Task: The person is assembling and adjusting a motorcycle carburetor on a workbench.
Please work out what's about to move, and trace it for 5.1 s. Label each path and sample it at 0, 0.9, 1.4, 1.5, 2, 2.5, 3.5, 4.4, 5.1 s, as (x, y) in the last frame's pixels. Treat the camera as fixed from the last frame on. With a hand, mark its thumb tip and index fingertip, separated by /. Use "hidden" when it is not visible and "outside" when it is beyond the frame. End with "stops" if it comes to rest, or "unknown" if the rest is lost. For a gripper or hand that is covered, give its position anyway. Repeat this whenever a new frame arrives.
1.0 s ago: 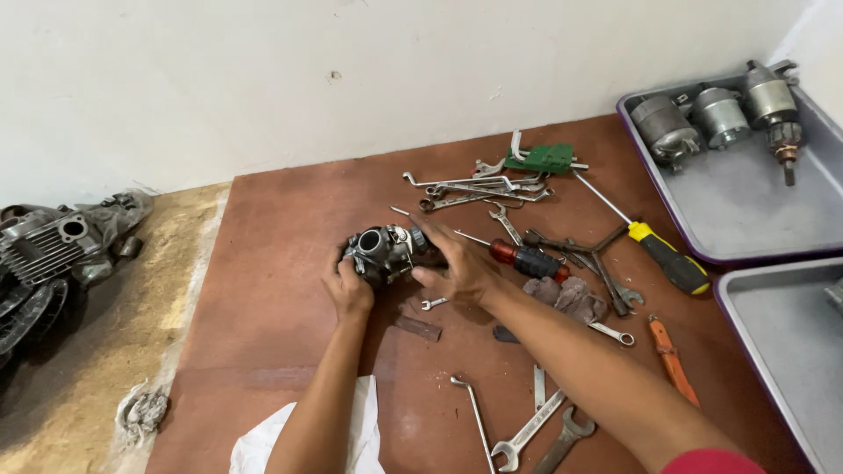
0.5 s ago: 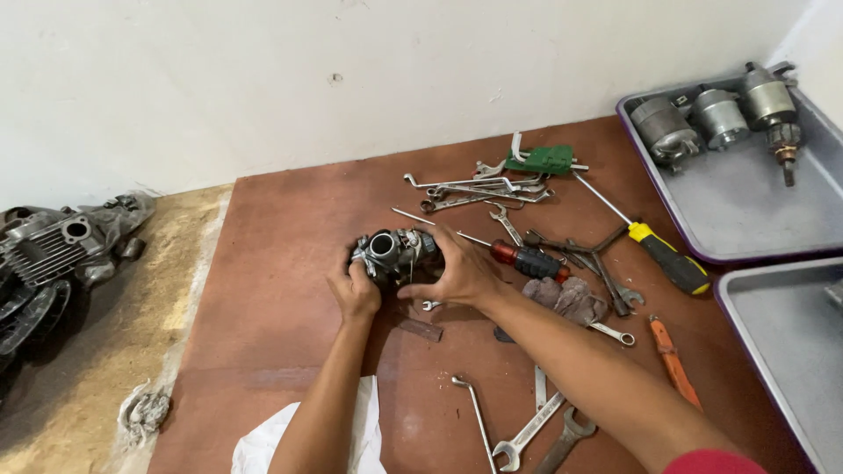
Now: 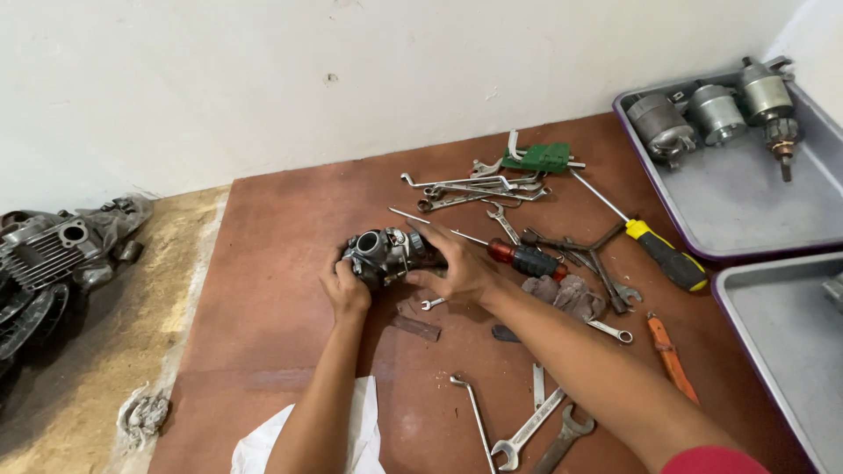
grey metal carburetor with black cap: (385, 255) (387, 254) (389, 261) (394, 264) (399, 264) (396, 260) stops
left hand: (351, 257)/(363, 243) (352, 257)/(361, 238) (359, 262)/(372, 242) (365, 264)/(378, 243) (368, 268)/(382, 242) (362, 269)/(372, 242) stops
right hand: (405, 281)/(402, 221) (400, 286)/(404, 221) (423, 241)/(414, 231) (431, 239)/(430, 240) (434, 235)/(418, 218) (409, 285)/(411, 222) (402, 290)/(413, 223) (398, 298)/(415, 227) (414, 291)/(407, 235)

